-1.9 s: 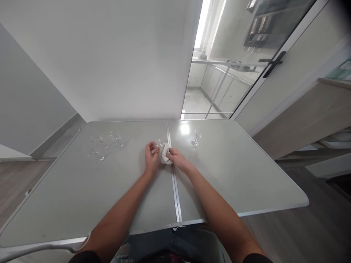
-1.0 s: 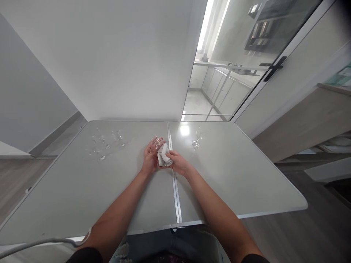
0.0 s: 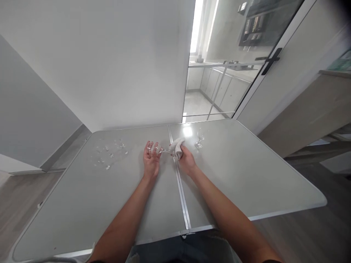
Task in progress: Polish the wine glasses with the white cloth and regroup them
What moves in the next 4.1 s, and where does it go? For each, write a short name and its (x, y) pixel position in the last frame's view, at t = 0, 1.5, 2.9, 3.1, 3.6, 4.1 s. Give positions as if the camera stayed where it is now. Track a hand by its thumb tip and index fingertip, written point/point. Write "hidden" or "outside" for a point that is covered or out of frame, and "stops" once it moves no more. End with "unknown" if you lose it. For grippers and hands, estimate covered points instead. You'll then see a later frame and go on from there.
white cloth: (177, 148) (171, 147) (174, 152) (173, 150) (179, 169) (180, 166)
left hand: (155, 151)/(151, 142) (168, 154)/(161, 153) (167, 154)/(160, 153) (167, 153)/(160, 153) (166, 153)/(160, 152) (172, 157)/(169, 153)
right hand: (181, 145)/(177, 146) (177, 147)/(171, 149) (179, 146)/(176, 150) (179, 147)/(176, 148) (179, 156)/(172, 153) (171, 158)/(169, 159)

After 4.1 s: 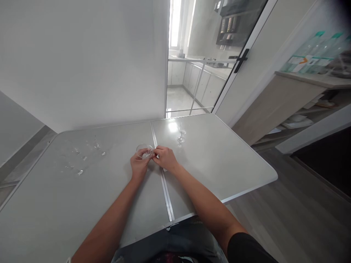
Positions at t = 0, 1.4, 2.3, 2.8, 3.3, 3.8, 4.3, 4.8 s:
white cloth: (162, 162) (196, 149) (203, 162) (120, 175) (119, 165) (153, 170) (152, 159) (156, 163)
clear wine glass: (146, 153) (194, 132) (195, 135) stops
clear wine glass: (98, 147) (98, 147) (98, 147) (98, 147) (108, 141) (141, 148) (139, 149) (142, 151)
left hand: (153, 155)/(150, 151) (149, 151)/(150, 153) (146, 157)/(148, 156) (143, 153)/(144, 157) unknown
right hand: (152, 155)/(151, 156) (194, 137)/(195, 137) (200, 153)/(198, 153) (100, 157)/(96, 145) (107, 141)/(112, 143) (146, 149)/(149, 150) (163, 143)/(163, 141) (158, 147)/(156, 148)

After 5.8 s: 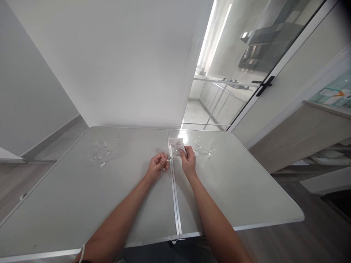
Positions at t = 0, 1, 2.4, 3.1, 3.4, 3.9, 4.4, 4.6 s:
white cloth: (177, 147) (172, 159) (180, 158) (182, 158) (181, 158) (183, 156) (188, 149) (174, 150)
clear wine glass: (172, 153) (167, 161) (176, 160) (177, 161) (177, 161) (177, 161) (169, 151) (171, 157)
left hand: (167, 160)/(164, 162) (158, 162)/(158, 163) (172, 166)/(174, 162) (175, 168)/(176, 167) (174, 167)/(175, 169) (175, 166)/(178, 164) (164, 157)/(169, 153) (169, 161)/(174, 158)
right hand: (182, 150)/(183, 152) (177, 154)/(174, 145) (187, 148)/(182, 150) (188, 147)/(180, 150) (189, 148)/(181, 150) (193, 145)/(186, 146) (201, 148)/(195, 146) (185, 149)/(181, 147)

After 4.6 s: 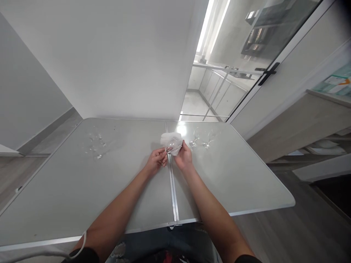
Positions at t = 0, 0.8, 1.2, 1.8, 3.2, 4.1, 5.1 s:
white cloth: (172, 142) (172, 140) (172, 137) (180, 149) (166, 148) (162, 153) (163, 160)
clear wine glass: (168, 148) (166, 144) (165, 146) (174, 153) (164, 144) (156, 148) (157, 148)
left hand: (166, 153)/(171, 149) (164, 149)/(157, 154) (167, 152)/(158, 158) (172, 160)/(161, 164) (162, 150)/(165, 152) (158, 146)/(155, 142) (153, 144)/(158, 143)
right hand: (182, 141)/(178, 139) (185, 140)/(174, 136) (166, 152)/(161, 147) (183, 142)/(176, 143) (165, 149)/(169, 136) (160, 158)/(160, 154) (160, 152)/(161, 157)

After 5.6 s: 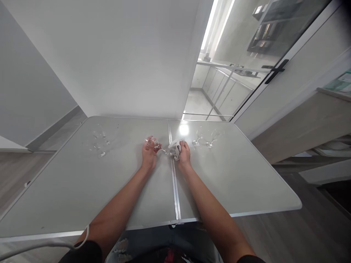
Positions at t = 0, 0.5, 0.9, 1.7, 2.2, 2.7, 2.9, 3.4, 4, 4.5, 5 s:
white cloth: (175, 150) (168, 152) (168, 151) (168, 153) (170, 152) (174, 153) (168, 154) (179, 156) (192, 161) stops
clear wine glass: (162, 149) (160, 150) (159, 150) (156, 149) (160, 150) (160, 148) (160, 147) (179, 146) (187, 148) stops
left hand: (153, 142)/(153, 138) (168, 149)/(163, 146) (166, 148)/(162, 146) (164, 147)/(159, 145) (166, 148)/(161, 146) (163, 145)/(159, 146) (164, 146)/(161, 147) (171, 152)/(167, 144) (168, 149)/(164, 147) stops
right hand: (180, 141)/(177, 142) (170, 144)/(167, 145) (172, 144)/(167, 145) (170, 145)/(167, 145) (172, 144)/(170, 144) (176, 152)/(170, 145) (169, 153)/(164, 145) (177, 150)/(176, 150) (188, 153)/(188, 153) stops

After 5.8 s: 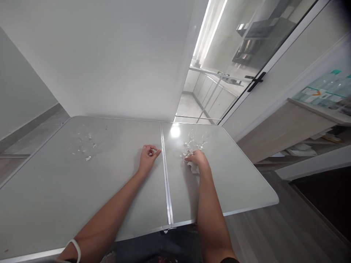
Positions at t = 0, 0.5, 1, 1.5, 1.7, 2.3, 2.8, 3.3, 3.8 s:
white cloth: (193, 167) (200, 171) (142, 171) (116, 158) (123, 158) (157, 160) (166, 152) (160, 151) (155, 153)
clear wine glass: (83, 153) (83, 153) (83, 153) (86, 155) (116, 141) (146, 147) (146, 146) (150, 148) (146, 148)
left hand: (160, 150)/(157, 151) (160, 150)/(157, 151) (153, 148)/(157, 154) (151, 147)/(154, 152) (146, 146)/(153, 149) (145, 144)/(146, 139) (143, 143)/(145, 139) (150, 145)/(153, 144) (145, 144)/(149, 149)
right hand: (186, 160)/(191, 159) (193, 165)/(198, 165) (106, 174)/(107, 168) (74, 159)/(84, 161) (122, 144)/(125, 147) (156, 152)/(158, 147) (172, 142)/(169, 142) (161, 155)/(163, 137) (157, 162)/(153, 142)

